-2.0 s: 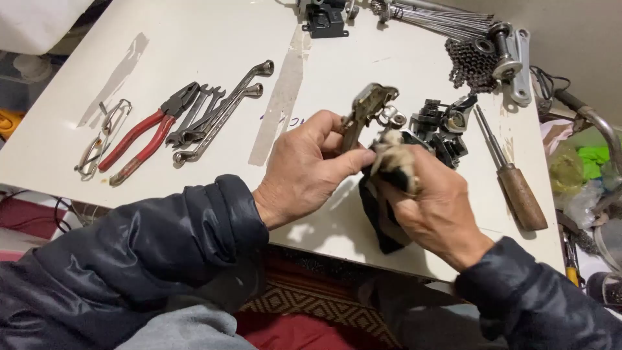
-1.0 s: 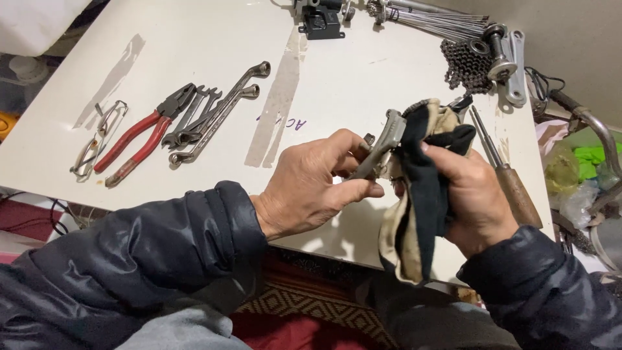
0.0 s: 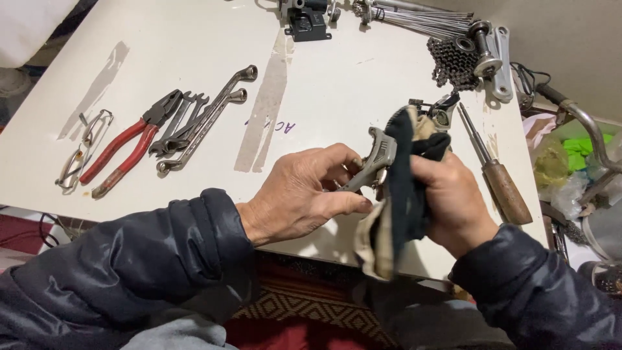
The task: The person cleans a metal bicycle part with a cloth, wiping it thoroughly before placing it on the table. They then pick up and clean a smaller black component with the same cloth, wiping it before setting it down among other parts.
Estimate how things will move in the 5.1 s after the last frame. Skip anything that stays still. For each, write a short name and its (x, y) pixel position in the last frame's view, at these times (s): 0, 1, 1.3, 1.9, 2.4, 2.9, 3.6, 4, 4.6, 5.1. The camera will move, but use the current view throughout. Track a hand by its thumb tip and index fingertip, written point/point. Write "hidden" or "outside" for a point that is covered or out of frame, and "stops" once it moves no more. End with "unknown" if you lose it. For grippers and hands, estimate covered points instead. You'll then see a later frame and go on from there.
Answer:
metal horseshoe bicycle ring lock: (372, 165) (371, 159) (358, 155) (373, 168) (353, 155) (343, 181) (347, 206) (338, 212) (346, 208) (340, 189)
black and beige striped cloth: (400, 190) (405, 187) (394, 186) (387, 204) (390, 189) (386, 188) (413, 191) (399, 204) (401, 191) (403, 197)
left hand: (369, 207)/(360, 177) (368, 203)/(369, 176) (366, 191)/(359, 168) (365, 205)/(364, 177) (361, 184)/(360, 162) (349, 176)/(358, 154) (355, 188)/(359, 190) (358, 191)/(363, 198) (351, 184)/(356, 196) (338, 165)/(342, 171)
right hand: (397, 162)/(391, 165) (402, 153)/(394, 127) (403, 132)/(381, 158) (386, 161)/(381, 159) (387, 160)/(387, 162) (369, 184)/(375, 147) (409, 175)/(397, 159) (377, 180)/(384, 176) (397, 157)/(405, 146) (402, 176)/(391, 154)

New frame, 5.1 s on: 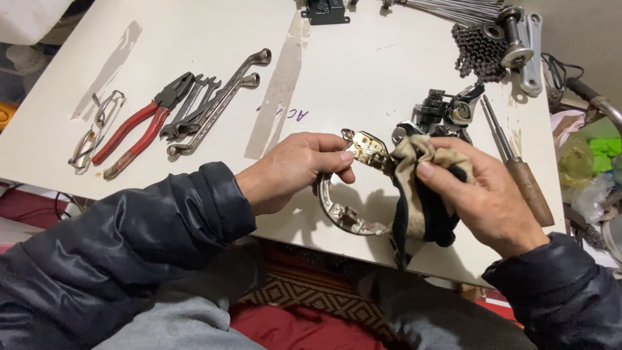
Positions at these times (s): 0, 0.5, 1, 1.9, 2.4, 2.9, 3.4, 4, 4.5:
metal horseshoe bicycle ring lock: (354, 183) (362, 177) (356, 158) (358, 157) (358, 152) (387, 165) (398, 162) (389, 159) (379, 157)
black and beige striped cloth: (424, 194) (419, 198) (419, 195) (396, 218) stops
small dark key: hidden hidden hidden hidden hidden (416, 176) (414, 181) (407, 193) (399, 200)
left hand: (353, 157)/(357, 163) (353, 154)/(362, 148) (340, 141)/(342, 130) (344, 142)/(339, 128) (345, 138)/(351, 137) (364, 156)/(385, 140) (372, 189)/(397, 158) (386, 181)/(371, 129) (373, 154)/(385, 166)
right hand: (422, 172)/(410, 148) (419, 157)/(423, 156) (429, 176)/(422, 154) (384, 195)/(381, 191) (414, 179)/(420, 131) (420, 170)/(410, 147) (444, 164)/(424, 132) (434, 164)/(427, 123) (422, 170)/(413, 134)

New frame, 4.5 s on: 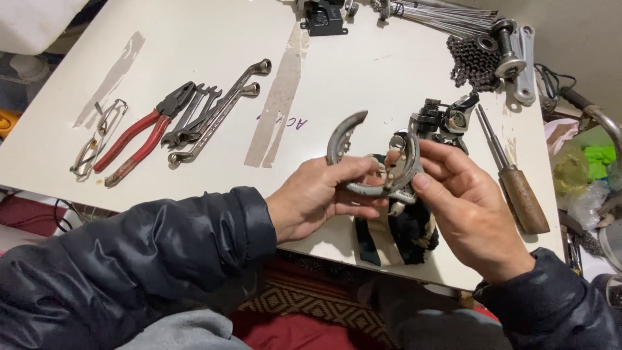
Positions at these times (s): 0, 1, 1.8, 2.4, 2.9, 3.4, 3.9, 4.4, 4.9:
metal horseshoe bicycle ring lock: (377, 165) (377, 163) (374, 163) (376, 166) (377, 162) (393, 173) (403, 176) (394, 178) (398, 166)
small dark key: (397, 207) (402, 213) (404, 214) (404, 218) hidden hidden hidden hidden hidden
left hand: (371, 162)/(383, 173) (385, 188)/(387, 185) (384, 186)/(388, 185) (385, 191)/(389, 188) (382, 182)/(381, 177) (402, 131)/(382, 143) (408, 133)/(388, 149) (399, 133)/(379, 149) (399, 141)/(390, 150)
right hand: (418, 178)/(410, 143) (416, 172)/(424, 153) (416, 153)/(418, 160) (418, 151)/(416, 157) (400, 174)/(408, 139) (439, 142)/(436, 182) (438, 136)/(431, 176) (424, 134)/(428, 180) (447, 127)/(442, 172)

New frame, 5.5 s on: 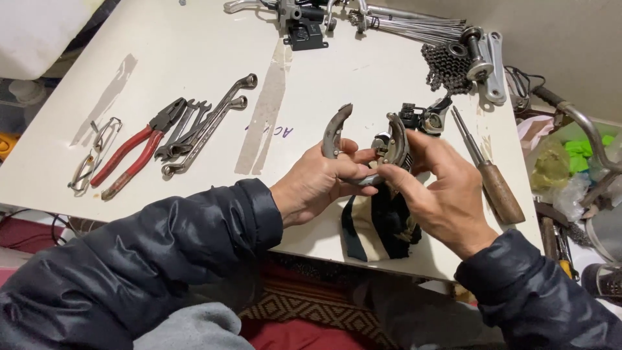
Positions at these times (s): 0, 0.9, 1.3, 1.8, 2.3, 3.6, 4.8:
metal horseshoe bicycle ring lock: (367, 151) (375, 159) (368, 157) (370, 160) (374, 170) (378, 179) (366, 152)
left hand: (365, 172)/(354, 153) (372, 182)/(365, 168) (369, 172)/(364, 152) (339, 132)/(357, 130) (347, 138)/(364, 141) (365, 128)/(377, 143) (364, 144)/(378, 137)
right hand: (384, 168)/(402, 132) (410, 129)/(406, 135) (399, 146)/(399, 131) (387, 162)/(403, 138) (404, 142)/(411, 169) (398, 152)/(387, 169) (362, 179)/(375, 148)

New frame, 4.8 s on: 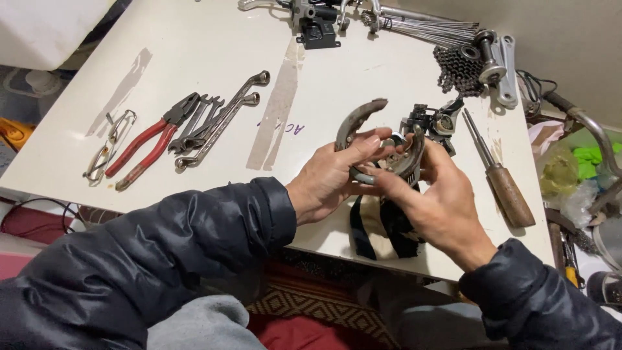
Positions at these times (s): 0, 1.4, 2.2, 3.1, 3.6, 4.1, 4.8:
metal horseshoe bicycle ring lock: (379, 148) (376, 156) (358, 136) (334, 113) (321, 145) (304, 144) (304, 144)
small dark key: hidden (381, 205) (372, 188) (359, 200) (378, 180) (382, 177) (365, 195)
left hand: (378, 140)/(391, 134) (377, 149)/(386, 151) (360, 124)/(382, 144) (353, 121)/(355, 114) (338, 133)/(341, 151) (317, 154)/(302, 176) (369, 178)/(371, 175)
right hand: (376, 174)/(388, 145) (412, 146)/(406, 154) (377, 202)/(400, 134) (357, 200)/(358, 213) (377, 181)/(383, 203) (382, 179)/(380, 201) (363, 212)/(372, 203)

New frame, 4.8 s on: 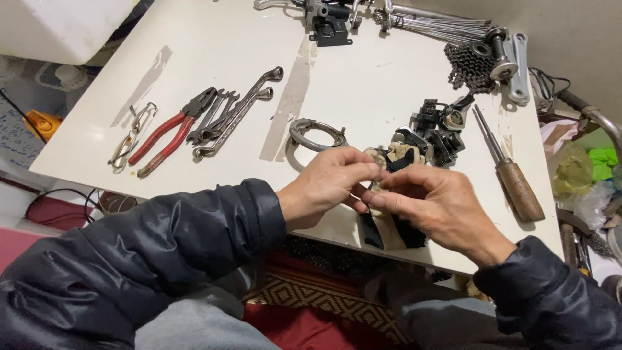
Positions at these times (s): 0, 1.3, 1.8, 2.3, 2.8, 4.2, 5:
black and beige striped cloth: (392, 202) (438, 167) (409, 195) (403, 192) (433, 174) (403, 195) (406, 190)
small dark key: (374, 186) (396, 160) (397, 162) (397, 163) (397, 165) hidden hidden
left hand: (378, 168)/(380, 167) (384, 167)/(393, 165) (393, 168)/(404, 168) (399, 176)/(408, 179) (386, 173)/(389, 175) (398, 169)/(399, 160) (396, 175)/(399, 154)
right hand: (372, 201)/(381, 194) (479, 130)/(466, 133) (425, 154)/(419, 163) (423, 157)/(417, 173) (475, 137)/(463, 141) (415, 177)/(415, 181) (414, 162)/(429, 183)

